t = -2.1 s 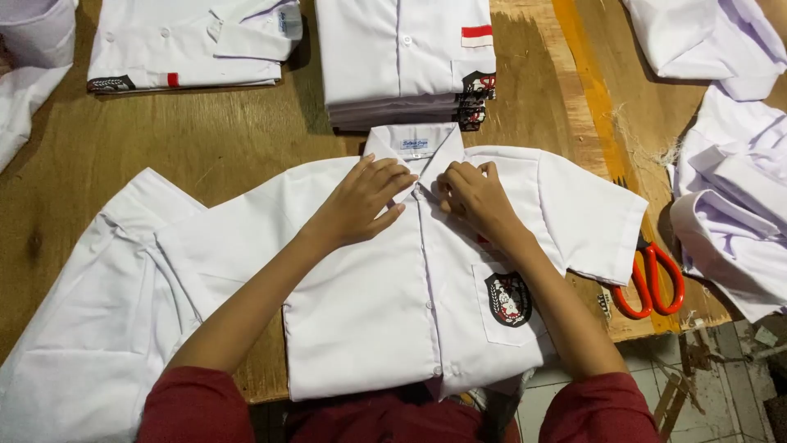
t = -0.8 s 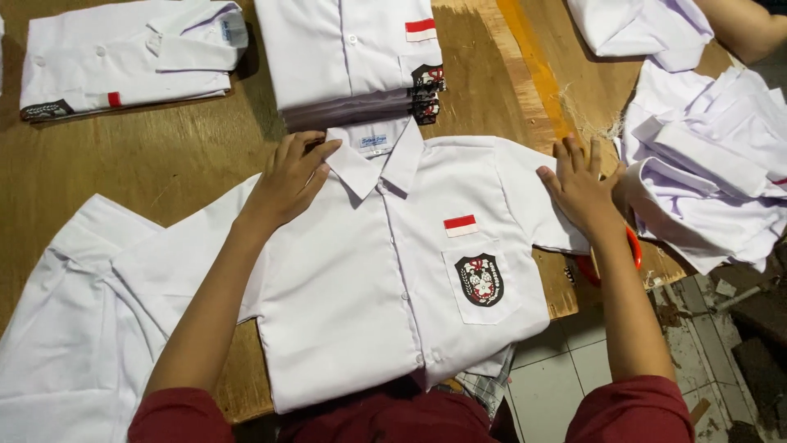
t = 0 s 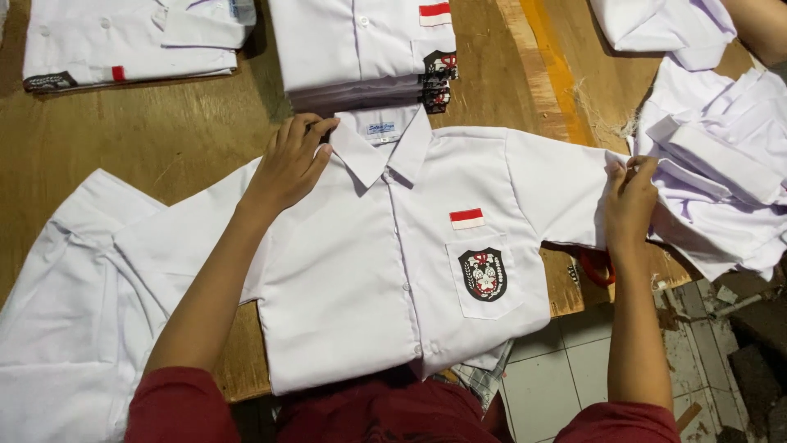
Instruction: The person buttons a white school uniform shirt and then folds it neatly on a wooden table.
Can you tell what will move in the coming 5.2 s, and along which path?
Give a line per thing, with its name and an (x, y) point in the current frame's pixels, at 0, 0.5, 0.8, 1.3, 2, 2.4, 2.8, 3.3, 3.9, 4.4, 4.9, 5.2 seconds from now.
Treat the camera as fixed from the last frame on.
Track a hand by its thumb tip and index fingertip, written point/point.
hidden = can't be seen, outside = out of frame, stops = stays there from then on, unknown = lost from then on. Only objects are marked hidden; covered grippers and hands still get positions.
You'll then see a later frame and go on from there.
left hand: (325, 148)/(334, 124) (271, 162)/(257, 164) (264, 156)/(256, 163) (267, 153)/(254, 150) (292, 182)/(298, 171) (266, 170)/(260, 152) (229, 162)/(236, 120) (264, 180)/(281, 158) (155, 160)/(136, 105) (109, 256)/(65, 222) (214, 226)/(165, 202) (196, 203)/(149, 181)
right hand: (619, 163)/(630, 164) (452, 160)/(445, 150) (314, 197)/(298, 174) (306, 196)/(297, 175) (340, 161)/(321, 140) (337, 160)/(322, 143) (346, 162)/(320, 144) (350, 166)/(320, 147) (339, 161)/(320, 150) (341, 166)/(323, 152) (336, 172)/(317, 158) (351, 159)/(336, 153)

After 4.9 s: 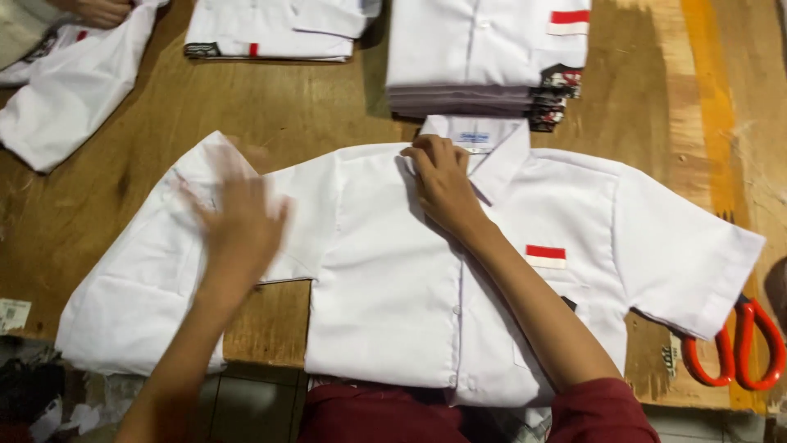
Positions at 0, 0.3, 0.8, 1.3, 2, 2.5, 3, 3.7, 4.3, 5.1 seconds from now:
left hand: (293, 200)/(259, 168) (284, 175)/(252, 146) (459, 245)/(455, 245) (457, 248)/(453, 255) (458, 254)/(448, 258) (458, 253)/(455, 255) (459, 249)/(457, 263) (459, 248)/(457, 258) (459, 248)/(458, 255) (457, 246)/(458, 251)
right hand: (418, 174)/(403, 156) (436, 165)/(422, 156) (460, 259)/(482, 266) (470, 270)/(482, 266) (468, 268)/(475, 267) (487, 263)/(482, 265) (483, 263)/(477, 259) (480, 262)/(478, 257) (481, 257)/(476, 250) (472, 258)/(473, 253)

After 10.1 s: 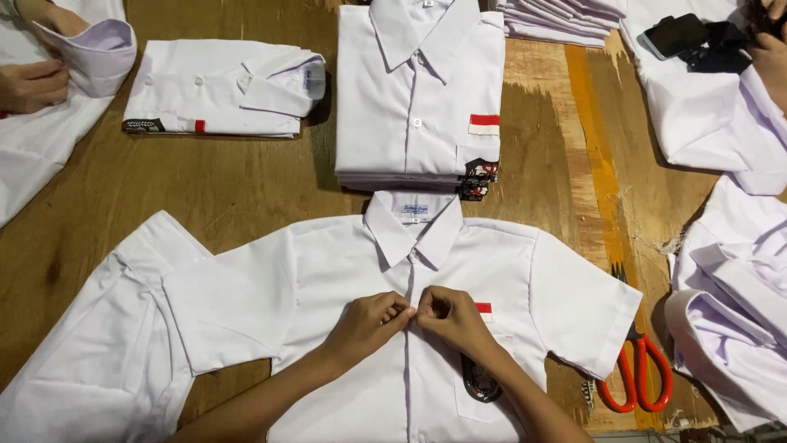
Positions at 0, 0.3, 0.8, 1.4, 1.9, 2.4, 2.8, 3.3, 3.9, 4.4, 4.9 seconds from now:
left hand: (412, 315)/(405, 312) (410, 311)/(407, 316) (410, 311)/(408, 310) (413, 317)/(407, 314) (410, 314)/(405, 315) (410, 312)/(411, 313) (412, 309)/(404, 311) (411, 311)/(410, 309) (387, 299)/(408, 275) (396, 318)/(411, 284) (362, 290)/(374, 261)
right hand: (418, 315)/(428, 321) (423, 318)/(423, 321) (420, 320)/(417, 319) (418, 315)/(416, 312) (416, 316)/(418, 313) (419, 316)/(418, 314) (417, 310)/(418, 306) (422, 317)/(422, 316) (437, 293)/(434, 296) (452, 269)/(461, 235) (458, 256)/(459, 227)

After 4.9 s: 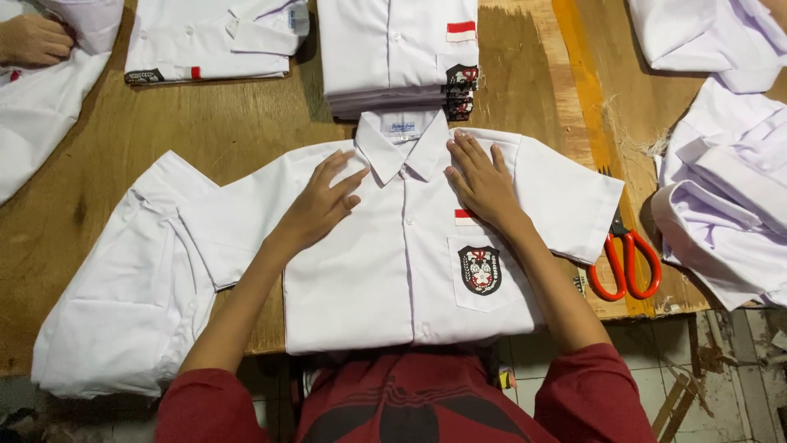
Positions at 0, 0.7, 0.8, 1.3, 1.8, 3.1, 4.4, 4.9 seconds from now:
white short-sleeved school shirt with flag patch and pocket badge: (409, 249) (411, 220) (410, 203) (410, 201) (407, 208) (414, 211) stops
left hand: (359, 198)/(368, 173) (319, 96)/(299, 86) (321, 69)/(296, 66) (395, 205)/(402, 176) (398, 219)/(398, 192) (407, 216)/(401, 216) stops
right hand: (448, 169)/(448, 145) (504, 72)/(511, 71) (497, 57)/(511, 53) (425, 202)/(428, 169) (418, 260)/(414, 237) (423, 213)/(421, 216) (418, 217)/(418, 212) (415, 216)/(415, 213)

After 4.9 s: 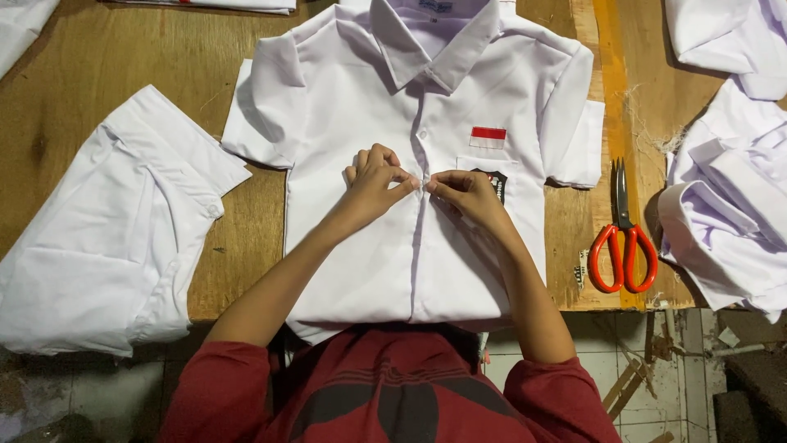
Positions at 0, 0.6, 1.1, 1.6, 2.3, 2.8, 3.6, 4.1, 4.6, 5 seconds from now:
white short-sleeved school shirt with flag patch and pocket badge: (422, 187) (422, 187) (418, 188) (419, 188) (420, 184) (418, 186) (417, 170) (417, 174) (416, 180) (414, 180)
left hand: (415, 186)/(411, 189) (417, 188)/(412, 190) (420, 187)/(414, 192) (421, 185)/(415, 188) (424, 181)/(414, 186) (417, 179)/(417, 184) (420, 160)/(418, 167) (417, 173)/(415, 169) (422, 186)/(415, 181) (412, 186)/(409, 181)
right hand: (428, 189)/(427, 185) (429, 190)/(428, 184) (423, 192)/(426, 189) (421, 194)/(426, 190) (424, 191)/(427, 186) (421, 196)/(424, 192) (418, 172)/(423, 177) (416, 179)/(423, 181) (421, 180)/(426, 181) (420, 184)/(423, 184)

